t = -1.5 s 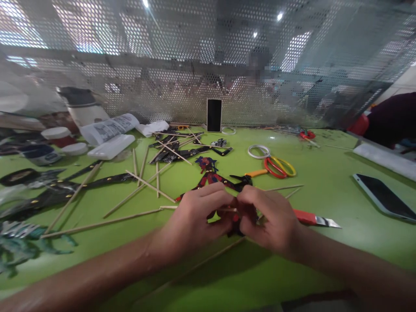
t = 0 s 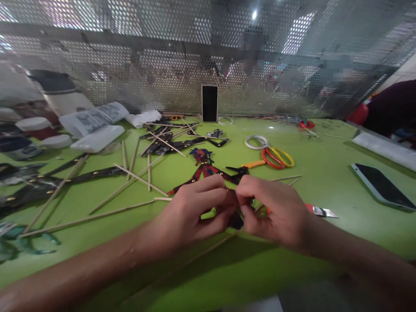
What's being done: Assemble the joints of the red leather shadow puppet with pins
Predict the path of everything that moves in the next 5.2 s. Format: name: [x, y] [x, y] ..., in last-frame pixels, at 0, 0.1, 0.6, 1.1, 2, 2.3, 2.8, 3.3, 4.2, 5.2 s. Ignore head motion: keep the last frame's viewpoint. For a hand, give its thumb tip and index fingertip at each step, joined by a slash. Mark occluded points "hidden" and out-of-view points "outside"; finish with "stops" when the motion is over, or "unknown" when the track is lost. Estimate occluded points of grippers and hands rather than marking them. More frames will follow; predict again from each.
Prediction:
black pliers with orange-yellow handles: [244, 170] [244, 170] [244, 170] [244, 170] [244, 170] [244, 170] [244, 170] [244, 170] [246, 174] [234, 200]
long bent bamboo stick: [151, 202] [151, 202] [148, 200] [148, 202] [147, 202] [146, 200] [148, 200] [147, 196] [145, 194] [106, 207]
left hand: [228, 206]/[230, 219] [227, 206]/[230, 218] [230, 209]/[227, 221] [230, 208]/[233, 217] [229, 205]/[230, 213] [229, 203]/[229, 212] [228, 203]/[228, 213] [223, 197]/[226, 203] [208, 179]/[211, 187] [201, 172]/[208, 176]
right hand: [248, 203]/[244, 210] [246, 204]/[242, 211] [243, 205]/[238, 216] [240, 207]/[242, 217] [239, 201]/[236, 206] [237, 202]/[236, 205] [236, 202]/[234, 205] [232, 202]/[230, 199] [255, 186]/[247, 166] [221, 226]/[227, 217]

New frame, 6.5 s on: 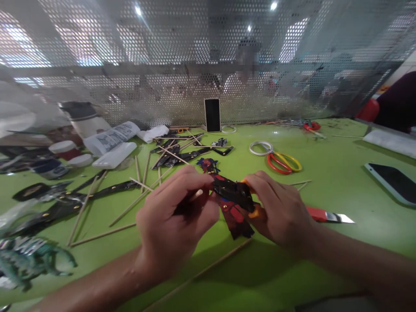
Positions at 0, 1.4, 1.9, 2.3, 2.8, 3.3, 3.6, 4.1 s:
black pliers with orange-yellow handles: [243, 196] [252, 187] [251, 199] [249, 196] [247, 198] [246, 196] [246, 195] [252, 189]
long bent bamboo stick: [130, 226] [145, 223] [145, 220] [142, 223] [142, 221] [143, 222] [145, 220] [137, 227]
left hand: [211, 189]/[218, 191] [215, 188]/[221, 192] [221, 191]/[224, 210] [219, 188]/[225, 207] [215, 190]/[223, 207] [214, 188]/[225, 203] [214, 189]/[223, 202] [214, 187]/[223, 198]
right hand: [244, 200]/[240, 185] [248, 185]/[248, 181] [250, 220]/[232, 188] [247, 221]/[233, 182] [246, 225]/[229, 181] [245, 221]/[229, 182] [245, 223]/[230, 181] [238, 209]/[243, 170]

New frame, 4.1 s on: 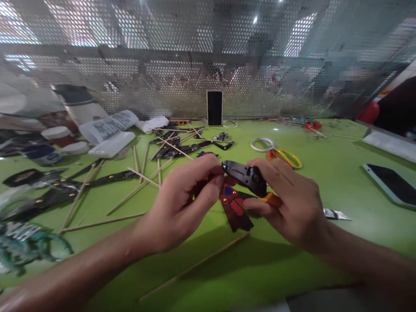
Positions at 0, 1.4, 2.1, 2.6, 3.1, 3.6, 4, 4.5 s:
black pliers with orange-yellow handles: [257, 182] [253, 177] [252, 177] [251, 177] [250, 178] [250, 180] [250, 180] [245, 183]
long bent bamboo stick: [139, 215] [123, 224] [135, 215] [136, 213] [132, 218] [138, 210] [133, 215] [136, 214]
left hand: [219, 178]/[227, 190] [222, 171]/[221, 174] [222, 168]/[222, 175] [225, 171]/[220, 176] [224, 172]/[218, 180] [222, 170]/[227, 177] [224, 168]/[229, 182] [224, 173]/[218, 176]
right hand: [242, 201]/[248, 163] [244, 193]/[243, 164] [241, 191]/[240, 169] [241, 195]/[240, 167] [240, 194]/[240, 167] [239, 194]/[238, 172] [240, 196]/[241, 167] [239, 194]/[232, 174]

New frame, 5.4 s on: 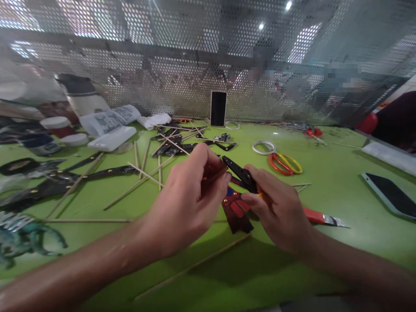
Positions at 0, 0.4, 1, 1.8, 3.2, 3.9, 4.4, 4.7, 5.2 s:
black pliers with orange-yellow handles: [250, 182] [251, 182] [249, 181] [250, 181] [242, 181] [239, 181] [246, 180] [244, 182] [249, 182]
long bent bamboo stick: [125, 221] [117, 226] [123, 225] [101, 223] [74, 232] [79, 231] [97, 218] [111, 222] [121, 209]
left hand: [226, 177]/[224, 176] [226, 170]/[228, 180] [226, 175]/[221, 179] [230, 171]/[227, 180] [226, 168]/[224, 178] [225, 174]/[219, 177] [230, 170]/[230, 179] [228, 172]/[223, 176] [234, 171]/[228, 179]
right hand: [240, 194]/[239, 168] [242, 194]/[239, 170] [241, 193]/[237, 172] [241, 196]/[242, 169] [236, 191]/[234, 170] [234, 189]/[229, 173] [239, 192]/[237, 171] [237, 192]/[236, 173] [241, 198]/[242, 170]

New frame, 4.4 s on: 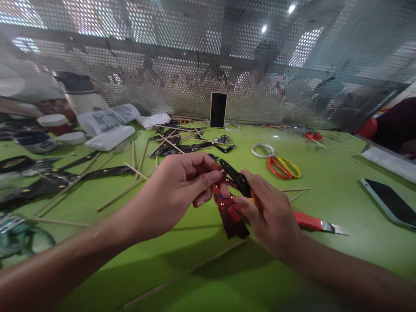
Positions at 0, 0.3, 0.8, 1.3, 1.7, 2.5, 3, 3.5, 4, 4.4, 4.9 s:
black pliers with orange-yellow handles: [243, 185] [241, 186] [245, 188] [247, 190] [245, 190] [244, 189] [246, 185] [247, 183] [250, 181] stops
long bent bamboo stick: [83, 224] [99, 229] [107, 216] [102, 219] [94, 224] [91, 222] [91, 221] [104, 220] [123, 212] [112, 216] [124, 217]
left hand: [226, 174]/[225, 184] [224, 177]/[219, 181] [230, 176]/[224, 185] [231, 175]/[227, 191] [230, 178]/[219, 186] [230, 174]/[220, 186] [228, 180]/[218, 182] [226, 176]/[220, 178] [227, 173]/[223, 178] [223, 175]/[221, 189] [223, 175]/[213, 198]
right hand: [235, 198]/[234, 175] [233, 197]/[233, 177] [237, 204]/[239, 174] [240, 207]/[241, 175] [238, 206]/[238, 175] [236, 205]/[239, 176] [238, 200]/[241, 171] [239, 196]/[242, 169] [244, 195]/[245, 168] [243, 193]/[246, 170] [241, 193]/[241, 169]

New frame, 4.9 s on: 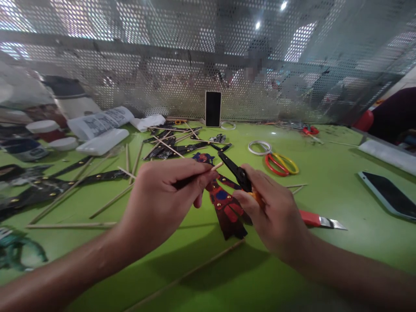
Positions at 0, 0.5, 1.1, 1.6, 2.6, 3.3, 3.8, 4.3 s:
long bent bamboo stick: [109, 225] [144, 240] [130, 246] [95, 231] [87, 232] [130, 241] [77, 232] [71, 234]
left hand: [215, 175]/[207, 200] [221, 176]/[219, 193] [220, 175]/[212, 195] [209, 173]/[207, 189] [213, 171]/[208, 191] [219, 175]/[211, 194] [216, 176]/[210, 191] [216, 175]/[214, 193]

